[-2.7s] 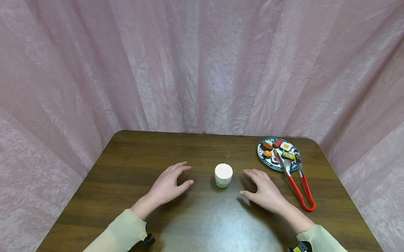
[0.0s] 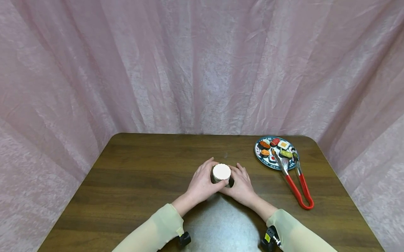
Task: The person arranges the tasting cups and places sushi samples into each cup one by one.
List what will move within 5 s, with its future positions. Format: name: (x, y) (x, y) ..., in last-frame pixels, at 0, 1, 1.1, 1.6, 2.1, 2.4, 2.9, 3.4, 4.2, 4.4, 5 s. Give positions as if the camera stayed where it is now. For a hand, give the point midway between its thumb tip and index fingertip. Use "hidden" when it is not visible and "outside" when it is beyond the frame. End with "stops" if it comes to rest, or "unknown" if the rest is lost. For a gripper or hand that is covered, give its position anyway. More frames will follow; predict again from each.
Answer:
white scalloped paper cup: (222, 173) (213, 164) (208, 163) (189, 164) (165, 154) (163, 150) stops
left hand: (221, 173) (212, 163) (208, 162) (188, 163) (165, 153) (162, 149) (163, 147) (160, 144) (181, 148) (189, 153) (209, 168)

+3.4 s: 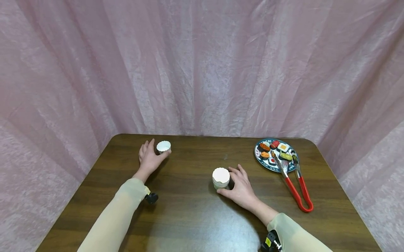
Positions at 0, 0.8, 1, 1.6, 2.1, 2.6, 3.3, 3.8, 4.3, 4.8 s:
left hand: (160, 145) (181, 149) (189, 154) (209, 169) (217, 173) stops

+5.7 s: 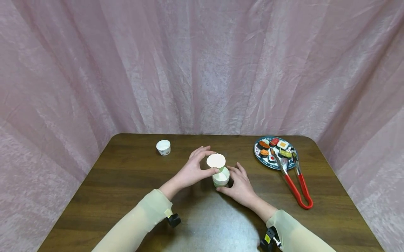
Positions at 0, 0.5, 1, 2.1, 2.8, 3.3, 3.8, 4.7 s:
green-patterned scalloped paper cup: (216, 162) (201, 156) (195, 157) (186, 150) (184, 147) stops
left hand: (215, 162) (200, 155) (194, 157) (184, 150) (183, 146) (183, 141) (186, 142) (204, 159)

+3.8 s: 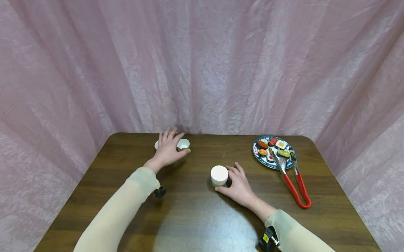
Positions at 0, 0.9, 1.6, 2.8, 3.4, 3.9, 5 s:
left hand: (185, 141) (203, 159) (215, 172) (218, 173) (219, 172) stops

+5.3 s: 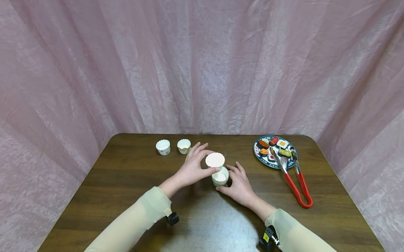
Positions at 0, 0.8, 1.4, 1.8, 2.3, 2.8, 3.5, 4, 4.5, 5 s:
white scalloped paper cup: (215, 162) (205, 153) (205, 149) (207, 150) (206, 149) stops
left hand: (215, 161) (204, 152) (204, 148) (206, 149) (204, 147) (204, 144) (204, 136) (205, 136) (211, 147) (215, 161)

